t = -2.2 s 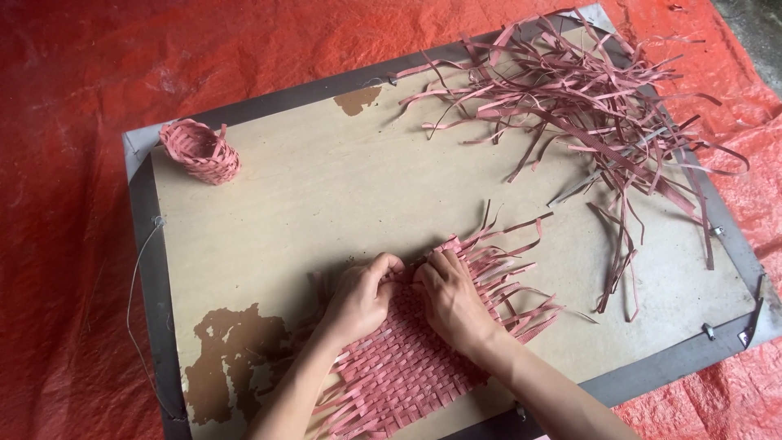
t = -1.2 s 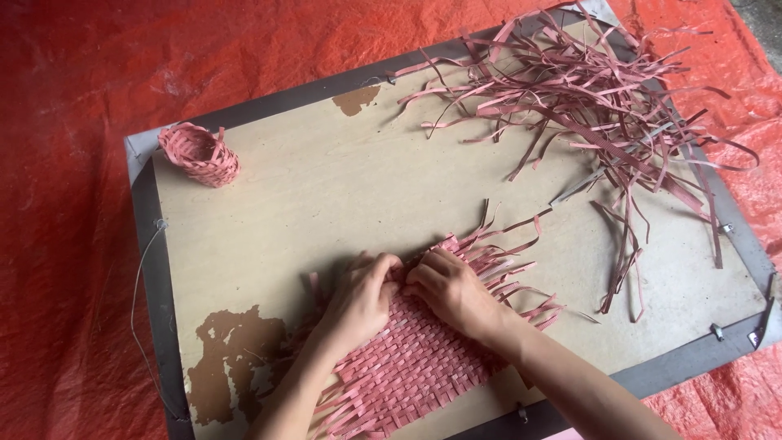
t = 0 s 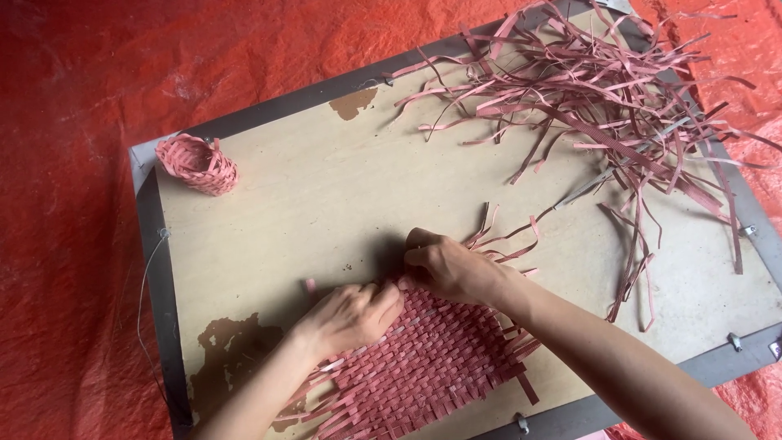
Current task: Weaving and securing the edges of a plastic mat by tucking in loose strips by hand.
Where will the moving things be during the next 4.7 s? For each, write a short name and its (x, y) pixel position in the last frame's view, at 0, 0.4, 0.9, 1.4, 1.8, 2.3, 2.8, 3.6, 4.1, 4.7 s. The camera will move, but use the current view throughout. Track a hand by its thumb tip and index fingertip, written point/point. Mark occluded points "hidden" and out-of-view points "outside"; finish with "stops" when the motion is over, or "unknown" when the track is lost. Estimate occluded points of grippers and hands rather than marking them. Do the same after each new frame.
left hand: (387, 300)/(388, 305) (378, 310)/(375, 301) (368, 310)/(380, 303) (373, 311)/(370, 312) (363, 308)/(366, 309) (362, 315)/(355, 276) (379, 309)/(375, 284) (385, 302)/(388, 283) (382, 305)/(392, 293) (383, 304)/(388, 284)
right hand: (405, 286)/(413, 279) (391, 291)/(406, 279) (400, 290)/(417, 283) (396, 296)/(409, 278) (394, 282)/(404, 271) (381, 311)/(373, 307) (399, 295)/(381, 294) (406, 296)/(420, 294) (403, 296)/(410, 292) (405, 300)/(409, 299)

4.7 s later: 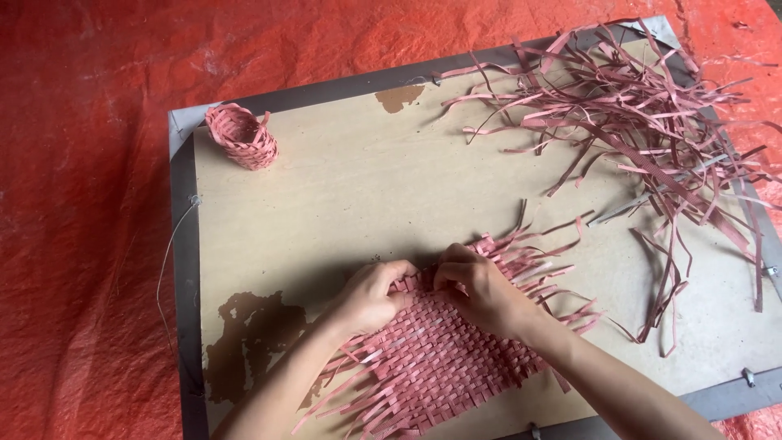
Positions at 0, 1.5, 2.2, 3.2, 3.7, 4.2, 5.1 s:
left hand: (413, 297)/(417, 279) (403, 296)/(410, 277) (401, 297)/(415, 283) (404, 296)/(416, 280) (407, 294)/(414, 277) (392, 287)/(405, 264) (358, 295)/(372, 273)
right hand: (437, 296)/(441, 295) (433, 293)/(437, 289) (428, 293)/(431, 291) (430, 293)/(434, 289) (423, 287)/(426, 285) (428, 275)/(409, 257) (398, 288)/(383, 281)

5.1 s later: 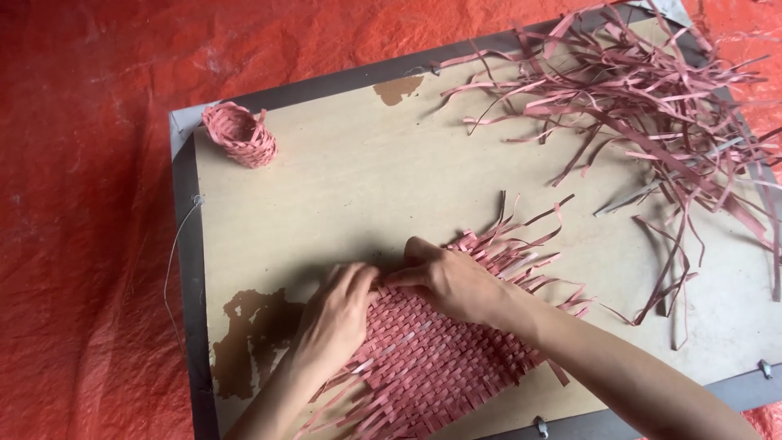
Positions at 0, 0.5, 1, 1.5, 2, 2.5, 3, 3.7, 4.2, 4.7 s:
pink woven plastic mat: (437, 339) (438, 332) (444, 325) (450, 320) (448, 322) (454, 316) (448, 315) (450, 317) stops
left hand: (358, 291)/(371, 269) (383, 303)/(380, 288) (400, 305)/(405, 280) (400, 304)/(407, 284) (400, 299)/(407, 286) (400, 299)/(406, 281) stops
right hand: (396, 284)/(380, 277) (396, 307)/(386, 303) (413, 300)/(405, 299) (413, 294)/(424, 287) (407, 294)/(414, 301) (416, 294)/(418, 288) (413, 293)/(411, 292) (410, 289)/(415, 294) (409, 290)/(415, 287) (412, 292)/(415, 279)

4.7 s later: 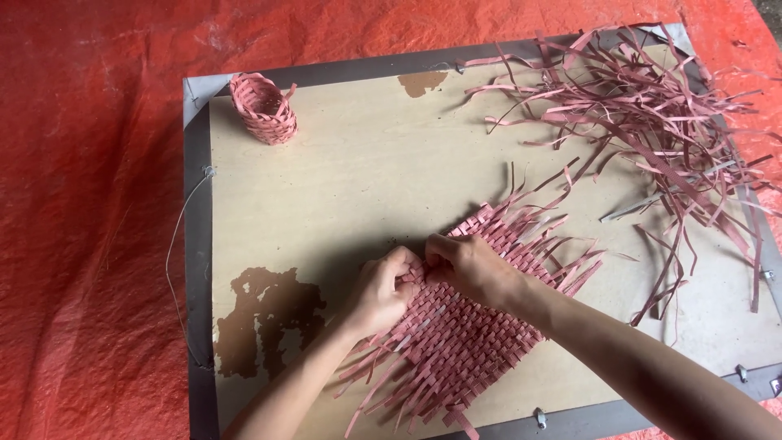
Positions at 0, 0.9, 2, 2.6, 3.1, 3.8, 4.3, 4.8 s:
left hand: (419, 287)/(421, 268) (420, 288)/(424, 265) (418, 285)/(425, 266) (416, 286)/(420, 273) (415, 297)/(424, 272) (409, 293)/(429, 272) (407, 298)/(426, 274) (406, 298)/(426, 277)
right hand: (427, 281)/(431, 269) (433, 283)/(433, 268) (434, 277)/(431, 258) (427, 290)/(435, 281) (428, 292)/(427, 281) (423, 289)/(434, 285) (427, 288)/(438, 287) (433, 288)/(441, 286)

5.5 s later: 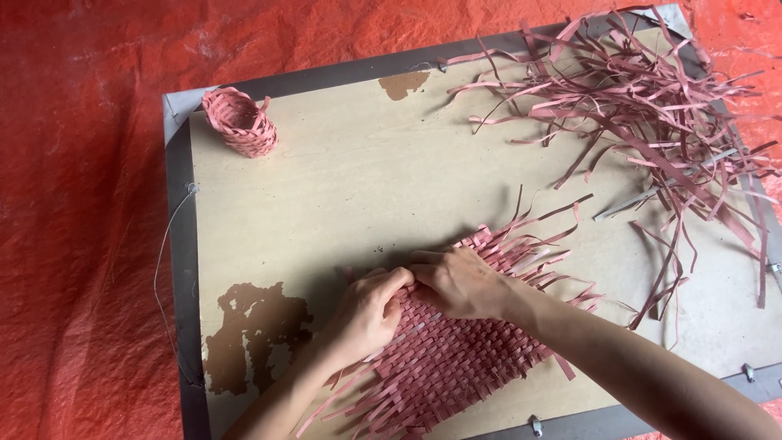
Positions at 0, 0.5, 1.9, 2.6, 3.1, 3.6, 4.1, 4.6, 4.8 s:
left hand: (393, 300)/(410, 289) (388, 308)/(404, 284) (395, 305)/(406, 280) (385, 303)/(406, 281) (388, 310)/(400, 285) (385, 318)/(397, 290) (381, 313)/(397, 297) (379, 309)/(397, 300) (383, 309)/(398, 289)
right hand: (404, 291)/(398, 279) (421, 283)/(423, 290) (420, 298)/(429, 290) (416, 302)/(432, 294) (413, 301)/(430, 297) (409, 308)/(427, 300) (413, 307)/(426, 300) (407, 298)/(416, 295) (412, 308)/(422, 296)

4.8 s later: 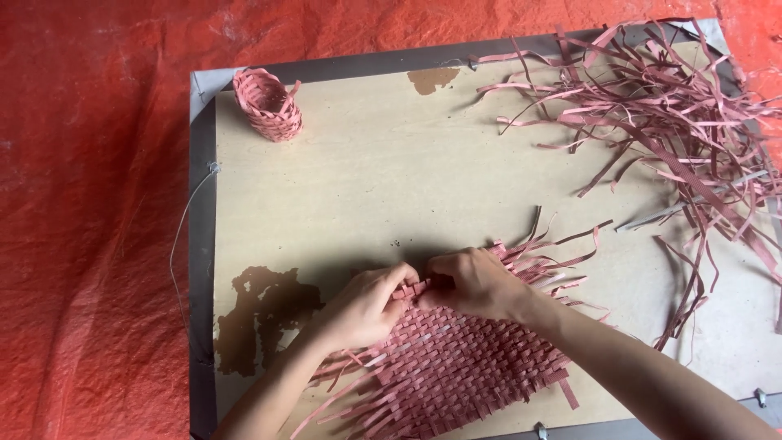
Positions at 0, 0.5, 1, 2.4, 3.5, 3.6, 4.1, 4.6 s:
pink woven plastic mat: (452, 342) (456, 345) (451, 330) (445, 331) (502, 322) (538, 324) (453, 278) (449, 266)
left hand: (399, 305)/(415, 286) (411, 288)/(418, 294) (399, 290)/(402, 274) (409, 266)/(406, 273) (492, 283)/(463, 285) (534, 380)/(508, 355) (423, 344)/(428, 331) (428, 335)/(432, 316)
right hand: (427, 307)/(437, 295) (434, 291)/(434, 288) (436, 271)/(430, 262) (441, 268)/(433, 262) (547, 286)/(527, 277) (562, 333)/(552, 322) (494, 337)/(486, 329) (464, 336)/(469, 339)

